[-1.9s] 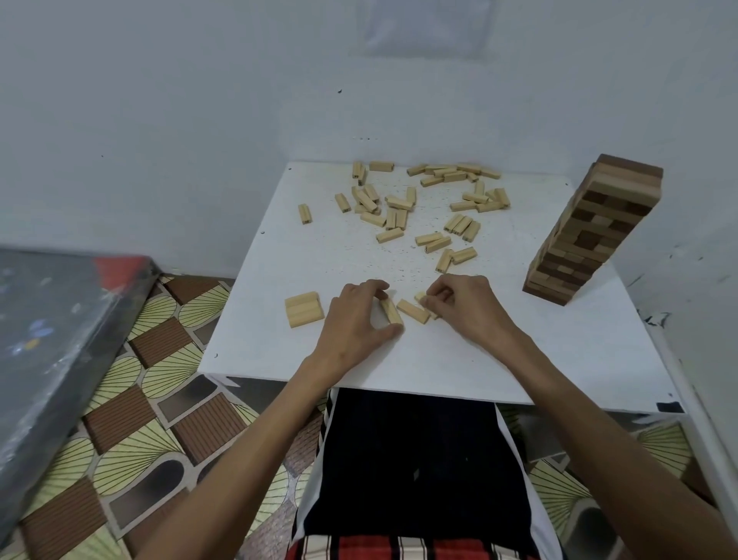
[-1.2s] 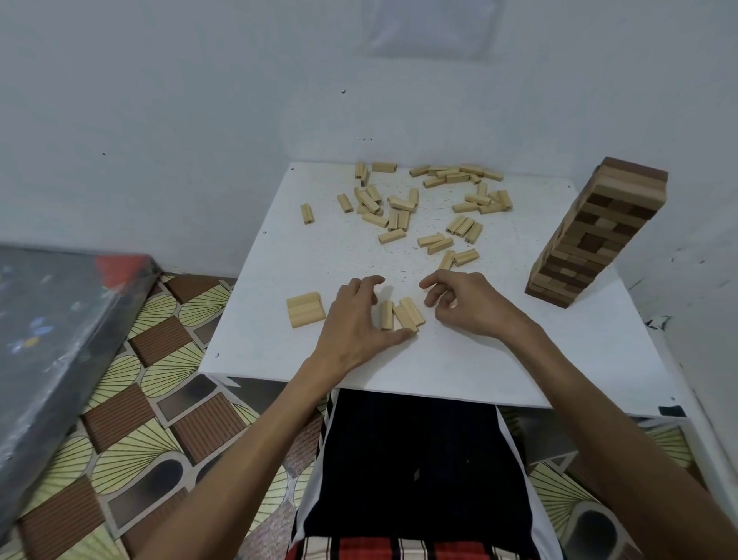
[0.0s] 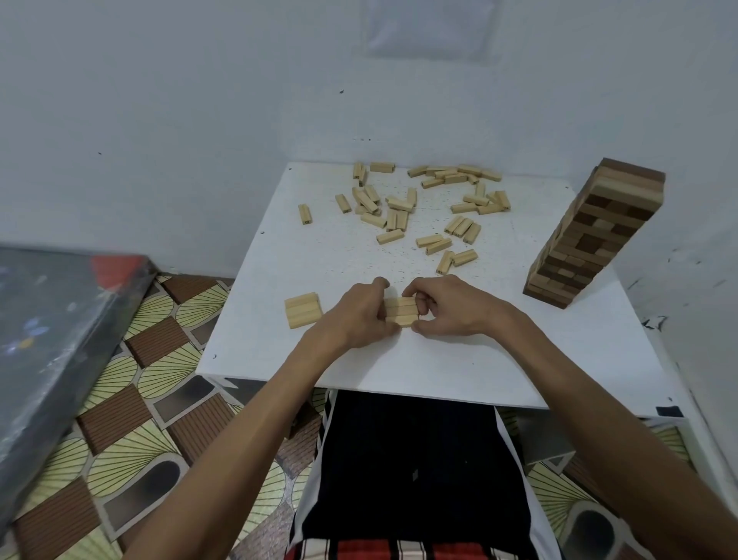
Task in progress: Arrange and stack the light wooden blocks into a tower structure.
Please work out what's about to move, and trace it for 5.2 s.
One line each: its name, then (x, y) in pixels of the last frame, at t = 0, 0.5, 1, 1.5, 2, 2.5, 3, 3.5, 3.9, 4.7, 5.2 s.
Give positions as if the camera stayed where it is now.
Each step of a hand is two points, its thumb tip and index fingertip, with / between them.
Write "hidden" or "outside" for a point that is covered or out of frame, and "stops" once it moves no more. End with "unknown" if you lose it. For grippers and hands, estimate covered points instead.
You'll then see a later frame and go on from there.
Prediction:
row of three light wooden blocks: (400, 311) (402, 310) (402, 308) (389, 308) (301, 302) stops
left hand: (398, 325)/(387, 282) (380, 318)/(376, 287) (398, 324)/(389, 271) (390, 326)/(376, 271) (304, 320)/(283, 270) (302, 320)/(280, 274) (302, 322)/(281, 276) (298, 330)/(276, 281) stops
right hand: (416, 324)/(407, 301) (426, 308)/(417, 274) (408, 326)/(406, 291) (395, 325)/(392, 293) (313, 317)/(303, 286) (310, 317)/(302, 289) (310, 318)/(302, 290) (310, 319)/(300, 286) (311, 323)/(305, 290) (310, 328)/(309, 275) (319, 324)/(319, 291)

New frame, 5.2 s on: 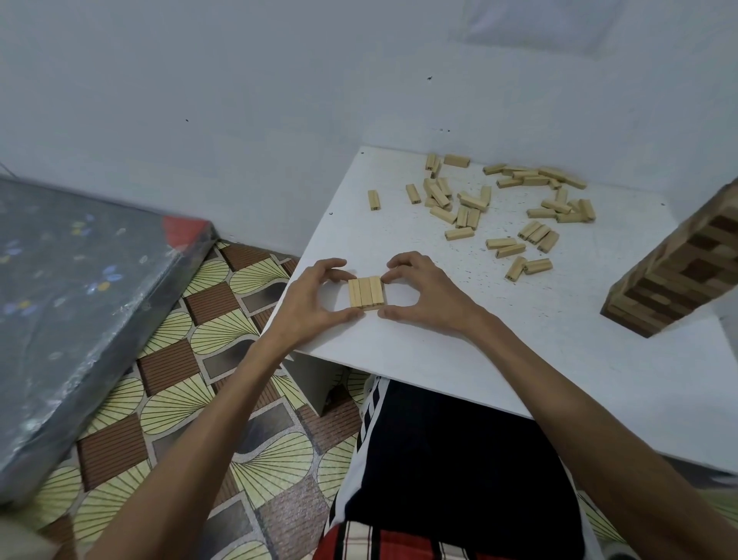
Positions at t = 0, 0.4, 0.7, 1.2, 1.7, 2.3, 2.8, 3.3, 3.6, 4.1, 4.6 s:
row of three light wooden blocks: (522, 262) (522, 262) (522, 262) (522, 262) (522, 262) (522, 262) (521, 261) (519, 261) (518, 262) (506, 262) (504, 269)
left hand: (361, 312)/(344, 263) (361, 312)/(344, 264) (361, 312)/(344, 264) (362, 312)/(345, 264) (361, 313)/(345, 265) (358, 284)/(351, 263) (455, 279)/(455, 268) (496, 258)/(501, 242) (507, 253)/(507, 237) (476, 251)/(479, 241) (469, 260)/(472, 244)
right hand: (381, 312)/(383, 279) (381, 310)/(383, 279) (380, 310)/(381, 273) (378, 307)/(374, 274) (377, 307)/(373, 274) (387, 302)/(388, 271) (471, 279)/(473, 266) (565, 275)/(526, 254) (544, 271)/(521, 257) (528, 269)/(515, 263) (521, 277)/(509, 256)

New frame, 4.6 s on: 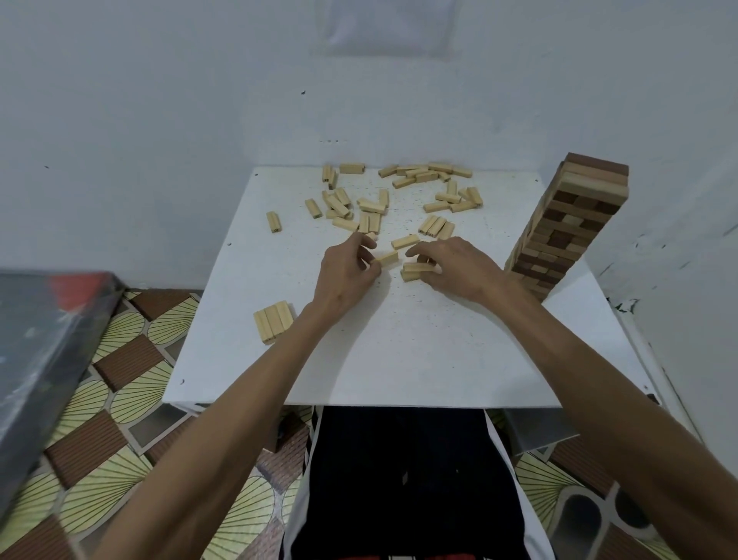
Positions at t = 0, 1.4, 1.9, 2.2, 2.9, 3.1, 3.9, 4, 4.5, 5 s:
row of three light wooden blocks: (407, 268) (397, 320) (392, 316) (393, 317) (337, 306) (291, 307) (269, 317) stops
left hand: (373, 266)/(373, 250) (403, 343)/(390, 303) (390, 332)/(381, 305) (386, 332)/(379, 306) (335, 324)/(328, 280) (291, 330)/(278, 288) (270, 338)/(254, 297) stops
right hand: (424, 272)/(411, 255) (408, 330)/(401, 290) (408, 328)/(396, 299) (405, 328)/(397, 301) (350, 322)/(338, 280) (310, 322)/(293, 276) (288, 326)/(271, 297) stops

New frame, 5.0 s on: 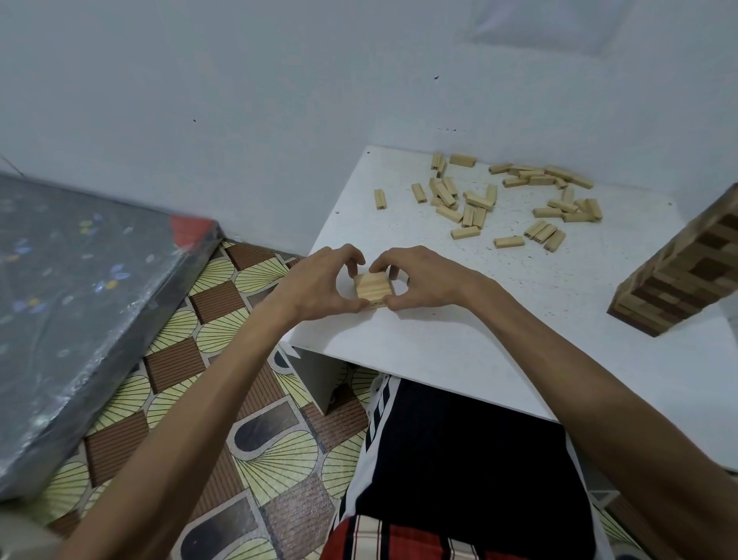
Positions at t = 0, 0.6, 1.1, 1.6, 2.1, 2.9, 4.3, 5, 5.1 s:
light wooden block: (465, 232) (465, 232) (465, 232) (465, 232) (465, 232) (465, 232) hidden (452, 219) (450, 216)
left hand: (370, 304)/(361, 263) (368, 312)/(358, 261) (368, 309)/(360, 261) (369, 311)/(356, 259) (371, 309)/(359, 262) (370, 309)/(357, 264) (393, 238)/(388, 235) (386, 201)/(372, 186) (383, 198)/(377, 184)
right hand: (386, 298)/(375, 268) (386, 308)/(373, 257) (386, 306)/(375, 257) (387, 307)/(375, 256) (387, 305)/(377, 254) (386, 307)/(376, 256) (422, 248)/(422, 236) (458, 221)/(450, 202) (455, 219)/(449, 199)

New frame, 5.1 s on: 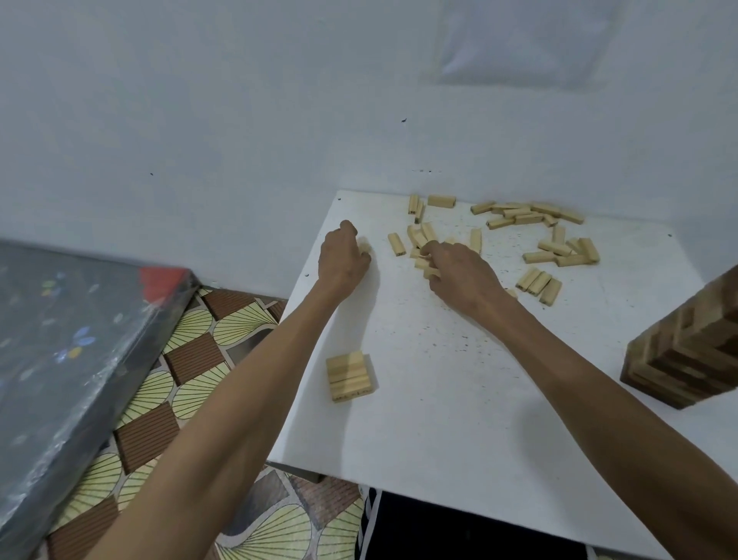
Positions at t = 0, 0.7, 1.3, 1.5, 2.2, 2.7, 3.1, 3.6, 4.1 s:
light wooden block: (363, 246) (399, 253) (395, 268) (428, 295) (457, 397) (464, 398) stops
light wooden block: (395, 244) (394, 242) (387, 261) (396, 281) (439, 368) (447, 385) stops
light wooden block: (432, 272) (433, 275) (435, 300) (461, 322) (491, 403) (482, 409) (485, 412) (485, 406) (482, 405)
left hand: (357, 254)/(349, 238) (392, 253)/(399, 234) (391, 266)/(395, 245) (422, 292)/(423, 265) (450, 373)/(439, 334) (437, 399)/(446, 353) (457, 422)/(454, 353) (461, 413)/(450, 348) (460, 413)/(451, 350)
right hand: (438, 275)/(429, 252) (437, 279)/(429, 243) (437, 303)/(428, 260) (454, 321)/(457, 268) (497, 396)/(507, 344) (456, 415)/(487, 345) (471, 424)/(487, 349) (471, 418)/(487, 348) (469, 417)/(482, 347)

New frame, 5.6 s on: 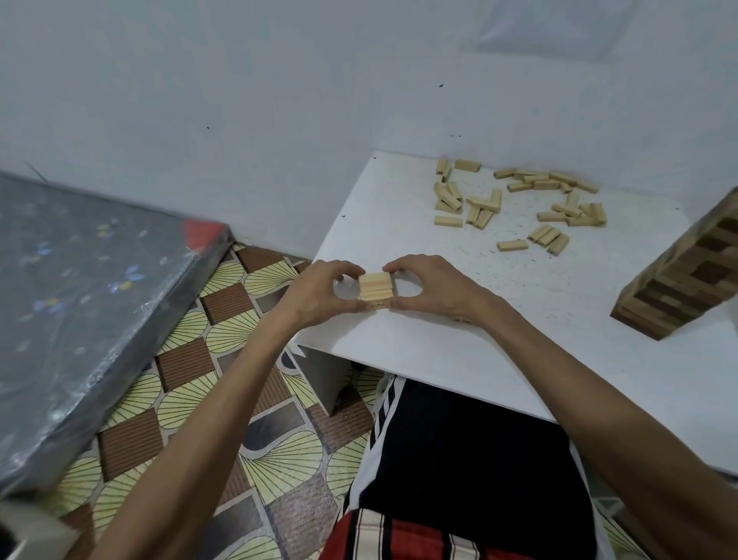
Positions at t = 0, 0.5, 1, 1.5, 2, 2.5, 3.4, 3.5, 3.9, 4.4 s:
left hand: (373, 308)/(365, 274) (373, 310)/(362, 271) (371, 308)/(363, 278) (369, 312)/(357, 263) (367, 312)/(358, 268) (369, 309)/(355, 268) (396, 292)/(389, 261) (414, 291)/(410, 260) (459, 316)/(465, 272) (464, 322)/(467, 271)
right hand: (387, 302)/(387, 268) (388, 306)/(386, 267) (388, 305)/(386, 272) (390, 309)/(391, 258) (394, 307)/(393, 257) (394, 307)/(394, 255) (435, 295)/(433, 270) (455, 290)/(452, 269) (478, 325)/(485, 286) (474, 325)/(476, 295)

